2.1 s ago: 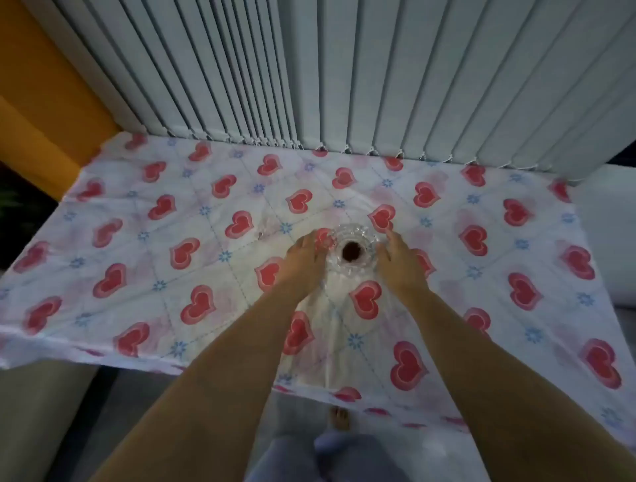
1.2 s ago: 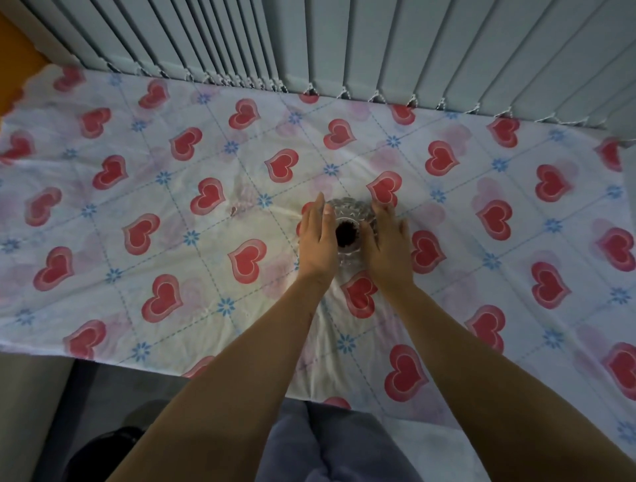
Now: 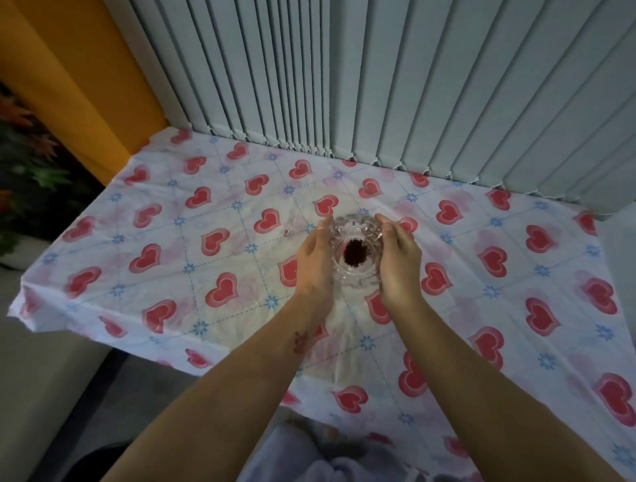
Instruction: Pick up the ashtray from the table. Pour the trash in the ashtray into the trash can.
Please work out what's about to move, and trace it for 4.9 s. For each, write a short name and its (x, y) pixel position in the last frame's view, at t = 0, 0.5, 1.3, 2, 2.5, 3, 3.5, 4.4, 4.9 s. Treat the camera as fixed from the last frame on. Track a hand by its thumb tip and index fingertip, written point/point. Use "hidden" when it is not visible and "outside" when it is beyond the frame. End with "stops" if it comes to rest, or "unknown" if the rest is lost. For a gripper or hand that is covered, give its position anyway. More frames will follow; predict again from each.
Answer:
clear cut-glass ashtray: (356, 248) (262, 277) outside outside outside (110, 470) (115, 463) (110, 468) (120, 461)
left hand: (332, 219)/(341, 218) (218, 263)/(235, 255) outside outside outside outside outside outside outside
right hand: (385, 226)/(374, 217) (282, 248)/(273, 240) outside outside (91, 471)/(84, 471) (99, 458)/(93, 459) (100, 453)/(95, 452) (91, 462)/(87, 460) (93, 462)/(91, 457)

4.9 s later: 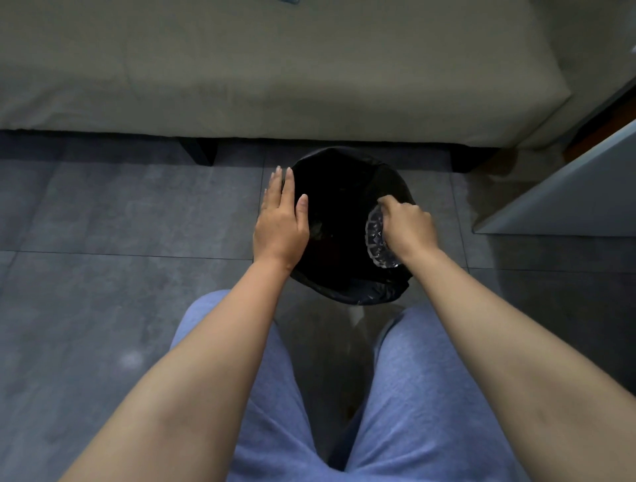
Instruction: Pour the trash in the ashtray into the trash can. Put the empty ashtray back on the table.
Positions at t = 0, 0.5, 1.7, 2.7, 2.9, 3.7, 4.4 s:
clear cut-glass ashtray: (383, 236) (376, 232) (350, 225) hidden hidden hidden hidden
left hand: (302, 199)/(287, 173) (282, 204)/(265, 179) (314, 187)/(336, 190) unknown
right hand: (393, 201)/(387, 193) (397, 205)/(388, 197) (382, 202)/(369, 195) unknown

